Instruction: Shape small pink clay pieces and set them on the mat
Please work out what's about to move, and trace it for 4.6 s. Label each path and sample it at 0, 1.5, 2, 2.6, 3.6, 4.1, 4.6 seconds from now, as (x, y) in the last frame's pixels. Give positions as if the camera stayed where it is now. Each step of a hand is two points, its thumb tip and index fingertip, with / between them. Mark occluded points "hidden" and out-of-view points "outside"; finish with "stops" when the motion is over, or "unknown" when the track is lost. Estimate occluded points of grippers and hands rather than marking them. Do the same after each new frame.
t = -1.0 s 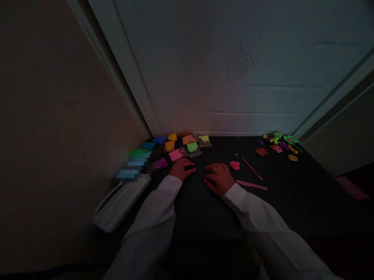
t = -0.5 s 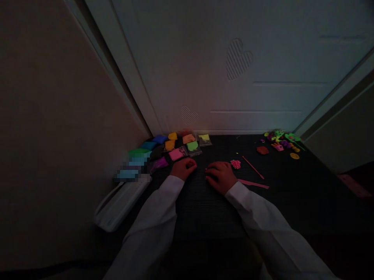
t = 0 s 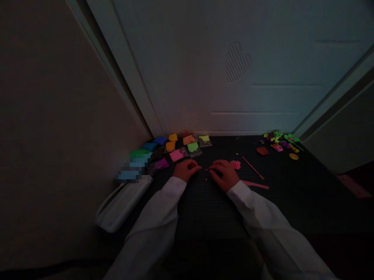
left hand: (201, 168)/(198, 167) (199, 165)/(198, 166) (199, 165)/(198, 165) (196, 164)/(195, 162) (194, 161)/(193, 158) (198, 163)/(195, 165) (202, 171)/(201, 168)
right hand: (212, 172)/(209, 169) (212, 172)/(209, 169) (214, 170)/(211, 167) (213, 170)/(210, 167) (219, 166)/(215, 163) (214, 173)/(213, 169) (212, 175)/(211, 171)

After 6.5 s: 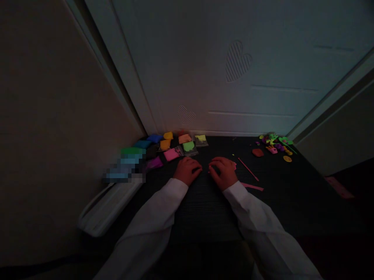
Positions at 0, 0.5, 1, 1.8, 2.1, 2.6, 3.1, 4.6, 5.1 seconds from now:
small pink clay piece: (203, 180) (203, 180) (203, 180) (203, 180) (203, 180) (203, 180) hidden (196, 189) (196, 189)
left hand: (202, 170)/(203, 168) (195, 165)/(196, 163) (197, 164)/(196, 164) (201, 170)/(203, 168) (201, 172)/(204, 170) (201, 180)/(200, 174) (204, 179)/(204, 176) (184, 153)/(186, 158) (184, 152)/(186, 157)
right hand: (212, 169)/(210, 165) (211, 171)/(209, 167) (204, 180)/(205, 177) (211, 173)/(209, 169) (210, 174)/(208, 171) (208, 175)/(207, 173) (211, 172)/(208, 167) (196, 193)/(198, 189) (203, 194)/(200, 188)

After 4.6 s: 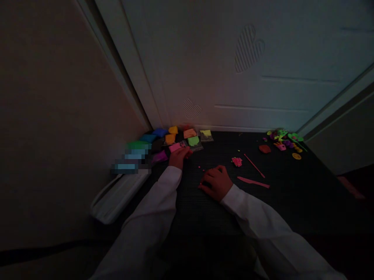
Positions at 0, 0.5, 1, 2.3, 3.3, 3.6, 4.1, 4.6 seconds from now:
right hand: (201, 187)/(202, 183) (208, 189)/(205, 183) (205, 195)/(200, 185) stops

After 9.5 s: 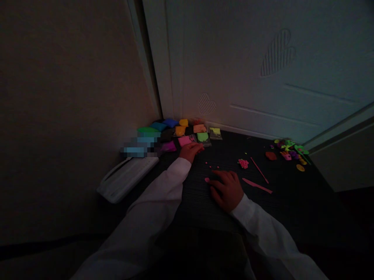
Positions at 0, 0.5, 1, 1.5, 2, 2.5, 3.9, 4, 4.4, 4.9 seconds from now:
dark brown clay packet: (167, 135) (167, 135) (167, 135) (167, 135) (167, 135) (167, 135) (178, 127) (176, 123) (198, 100) (244, 148)
left hand: (203, 144)/(203, 149) (203, 144)/(203, 149) (203, 144)/(203, 149) (203, 144)/(203, 149) (204, 144)/(204, 150) (200, 142)/(201, 146) (179, 133)/(175, 121) (179, 127)/(172, 114) (173, 119)/(188, 99) (238, 174)/(233, 127)
right hand: (214, 190)/(209, 182) (214, 190)/(209, 182) (213, 190)/(209, 182) (213, 190)/(208, 182) (213, 189)/(208, 181) (214, 188)/(209, 181) (227, 175)/(222, 170) stops

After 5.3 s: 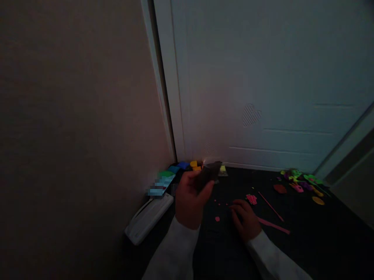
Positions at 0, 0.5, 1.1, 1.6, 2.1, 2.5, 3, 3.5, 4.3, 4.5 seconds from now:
left hand: (209, 187)/(202, 175) (195, 184)/(198, 174) (202, 188)/(203, 179) (203, 187)/(206, 183) stops
right hand: (234, 213)/(229, 209) (234, 212)/(229, 209) (225, 228)/(219, 221) (223, 228)/(218, 219) (223, 228)/(218, 217) (224, 228)/(219, 217) (226, 227)/(220, 219) (225, 228)/(219, 219) stops

